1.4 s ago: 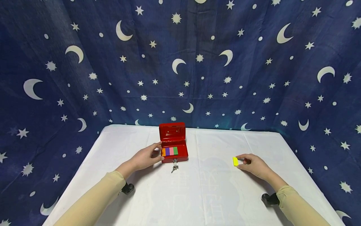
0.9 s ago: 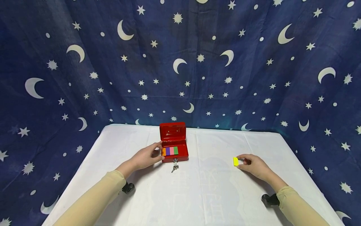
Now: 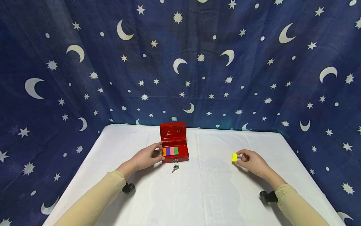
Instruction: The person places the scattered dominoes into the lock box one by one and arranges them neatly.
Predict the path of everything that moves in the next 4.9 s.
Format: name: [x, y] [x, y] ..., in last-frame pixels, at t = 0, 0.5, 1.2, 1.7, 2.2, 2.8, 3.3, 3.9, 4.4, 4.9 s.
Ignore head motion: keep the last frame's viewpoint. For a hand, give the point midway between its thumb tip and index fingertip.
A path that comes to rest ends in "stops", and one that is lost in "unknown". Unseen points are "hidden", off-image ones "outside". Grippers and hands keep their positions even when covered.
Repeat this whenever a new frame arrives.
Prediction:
yellow domino: [235, 158] [230, 154] [220, 151] [212, 150] [206, 149] [200, 149] [196, 150] [192, 150] [187, 149] [183, 147]
right hand: [238, 159] [233, 155] [223, 152] [214, 152] [208, 151] [202, 151] [199, 151] [195, 151] [190, 150] [185, 148]

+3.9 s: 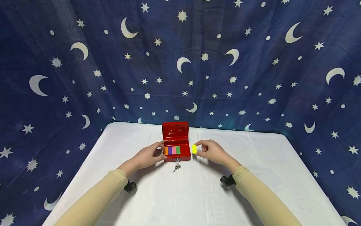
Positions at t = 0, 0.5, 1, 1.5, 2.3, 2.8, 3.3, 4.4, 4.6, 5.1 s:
yellow domino: [195, 149] [190, 148] [186, 147] [183, 147] [182, 148] stops
right hand: [197, 151] [192, 150] [188, 148] [185, 148] stops

